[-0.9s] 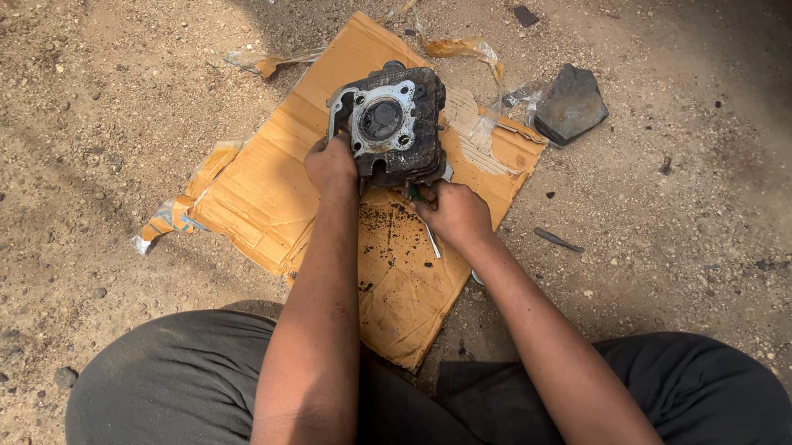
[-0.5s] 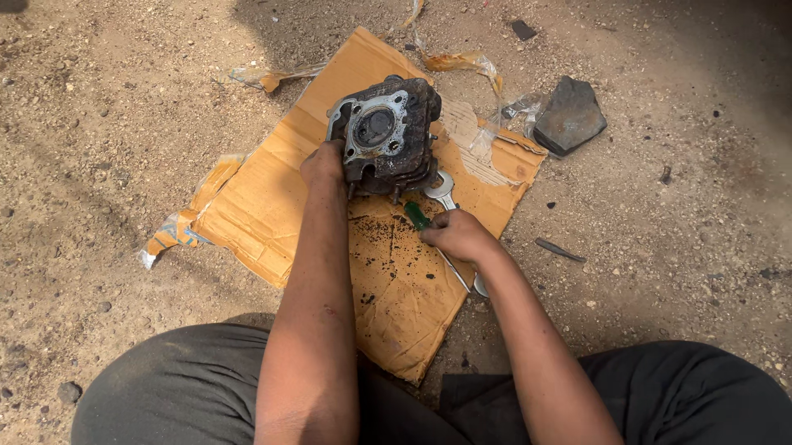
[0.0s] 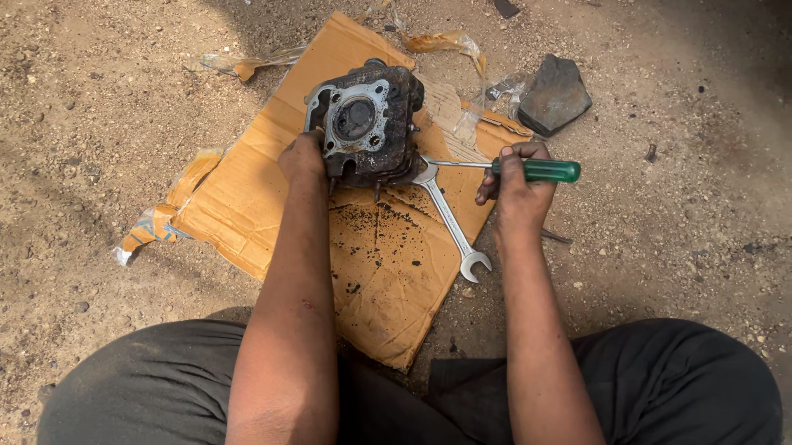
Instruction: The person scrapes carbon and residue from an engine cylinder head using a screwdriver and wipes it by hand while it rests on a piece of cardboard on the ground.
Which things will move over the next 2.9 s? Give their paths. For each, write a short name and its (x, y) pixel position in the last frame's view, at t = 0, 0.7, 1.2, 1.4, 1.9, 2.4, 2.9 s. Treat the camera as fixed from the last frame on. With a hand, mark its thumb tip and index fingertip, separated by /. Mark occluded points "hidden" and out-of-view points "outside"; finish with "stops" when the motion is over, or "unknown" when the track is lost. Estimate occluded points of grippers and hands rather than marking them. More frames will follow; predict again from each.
dark metal engine cylinder head: (364, 126) (366, 127) (369, 132) (373, 133) (386, 134) (377, 136) (377, 136)
green-handled screwdriver: (501, 167) (500, 167) (492, 170) (498, 177) (504, 177) (507, 155) (511, 129)
left hand: (320, 133)/(325, 138) (322, 133)/(329, 137) (325, 137)/(326, 140) (326, 136)/(317, 142) (389, 114)/(380, 76) (560, 182)/(563, 163) (529, 145)/(542, 105)
right hand: (507, 146)/(509, 155) (505, 140)/(496, 164) (508, 144)/(492, 165) (513, 151)/(495, 172) (527, 150)/(508, 170) (494, 163)/(497, 160) (452, 252)/(459, 236)

